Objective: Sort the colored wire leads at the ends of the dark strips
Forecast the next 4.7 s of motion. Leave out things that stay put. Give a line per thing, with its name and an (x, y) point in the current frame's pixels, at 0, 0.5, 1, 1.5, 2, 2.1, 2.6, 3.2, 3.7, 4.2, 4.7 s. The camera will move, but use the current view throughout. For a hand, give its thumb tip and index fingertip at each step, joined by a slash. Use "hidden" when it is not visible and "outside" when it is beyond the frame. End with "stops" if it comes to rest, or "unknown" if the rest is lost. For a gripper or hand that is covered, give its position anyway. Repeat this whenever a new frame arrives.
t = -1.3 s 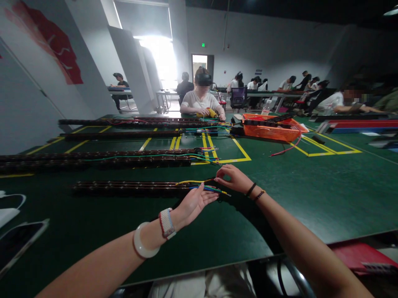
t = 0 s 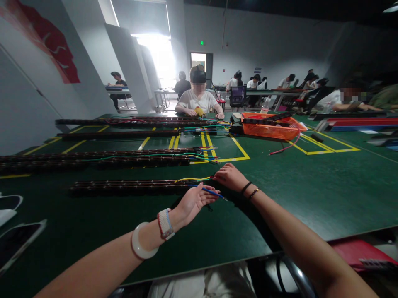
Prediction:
left hand: (204, 183)/(213, 189) (204, 183)/(213, 187) (208, 184)/(218, 194) (215, 190)/(223, 204) (213, 188)/(222, 204) (213, 188)/(222, 204) (216, 190)/(223, 205) (215, 190)/(222, 202) (203, 182)/(209, 184) (202, 183)/(210, 186) (203, 182)/(212, 185)
right hand: (213, 179)/(216, 180) (212, 194)/(211, 186) (212, 190)/(206, 190) (212, 188)/(204, 186) (208, 184)/(207, 181) (208, 183)/(207, 178) (202, 190)/(200, 181) (202, 189)/(203, 186) (204, 186)/(204, 187) (209, 191)/(208, 185) (213, 188)/(215, 188)

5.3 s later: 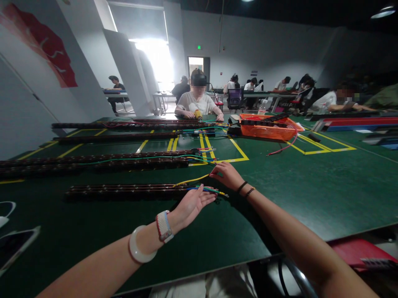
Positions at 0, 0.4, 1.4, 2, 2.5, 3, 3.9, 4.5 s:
left hand: (205, 186)/(211, 189) (205, 187)/(211, 190) (206, 188)/(210, 191) (206, 188)/(211, 190) (206, 187)/(212, 193) (205, 187)/(210, 193) (211, 191)/(216, 201) (214, 194)/(216, 202)
right hand: (210, 176)/(213, 176) (209, 176)/(209, 174) (216, 195)/(218, 191) (215, 187)/(208, 188) (211, 184)/(204, 179) (211, 184)/(211, 185) (217, 189)/(211, 190) (216, 191)/(212, 190)

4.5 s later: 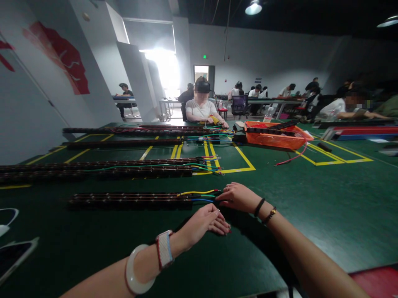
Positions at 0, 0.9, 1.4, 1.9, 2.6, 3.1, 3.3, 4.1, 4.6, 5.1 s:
short dark strip with yellow, green and blue leads: (133, 200) (135, 203) (131, 201) (136, 193) (140, 185) (139, 184) (140, 183) (143, 176) (139, 180) (139, 180)
long dark strip with red, yellow and blue leads: (96, 164) (96, 164) (96, 164) (96, 164) (91, 167) (103, 163) (107, 162) (109, 155) (112, 140) (113, 157)
left hand: (220, 209)/(222, 217) (231, 225)/(229, 233) (135, 203)/(112, 192) (138, 190)/(96, 188) (143, 183)/(105, 176) (142, 181)/(106, 173) (142, 179)/(106, 171) (144, 177)/(112, 169) (99, 159)/(108, 158) (69, 160)/(91, 150)
right hand: (221, 204)/(217, 202) (204, 205)/(203, 195) (204, 185)/(207, 184) (202, 179)/(205, 178) (202, 164)/(205, 160) (202, 164)/(206, 161) (202, 163)/(207, 161) (201, 137)/(204, 132) (187, 107)/(193, 101) (179, 162)/(186, 160)

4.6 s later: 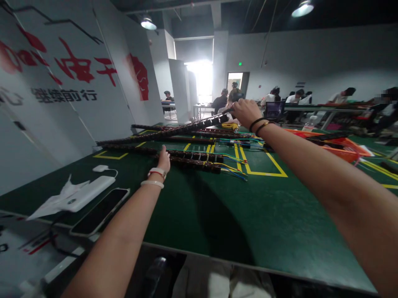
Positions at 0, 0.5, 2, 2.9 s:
long dark strip with red, yellow and blue leads: (167, 134) (163, 147) (162, 164) (152, 167)
left hand: (163, 146)/(166, 147) (150, 144)/(160, 139) (162, 162)/(168, 159) (182, 200)/(183, 186)
right hand: (231, 113)/(235, 109) (223, 153)/(227, 153) (233, 192)/(233, 189) (234, 189)/(233, 186)

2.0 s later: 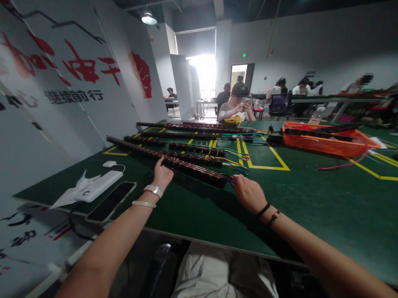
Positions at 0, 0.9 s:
long dark strip with red, yellow and blue leads: (165, 160) (157, 162)
left hand: (165, 157)/(171, 154) (184, 191)/(185, 179)

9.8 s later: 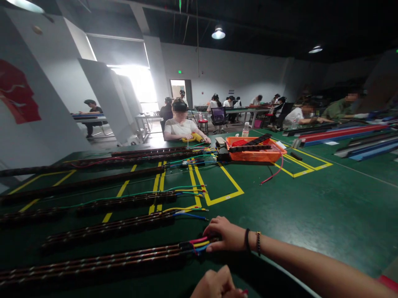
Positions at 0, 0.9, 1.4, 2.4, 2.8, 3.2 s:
long dark strip with red, yellow and blue leads: (93, 267) (70, 274) (69, 274) (65, 270) (67, 268) (62, 265)
left hand: (242, 284)/(227, 294) (218, 246)/(231, 251) (210, 242)/(229, 245) (205, 237)/(209, 235) (205, 235)/(213, 234) (206, 235)/(217, 236)
right hand: (209, 255)/(205, 237) (209, 252)/(213, 246) (212, 249)/(210, 248) (209, 247)/(206, 244) (210, 252)/(201, 238) (214, 241)/(209, 235)

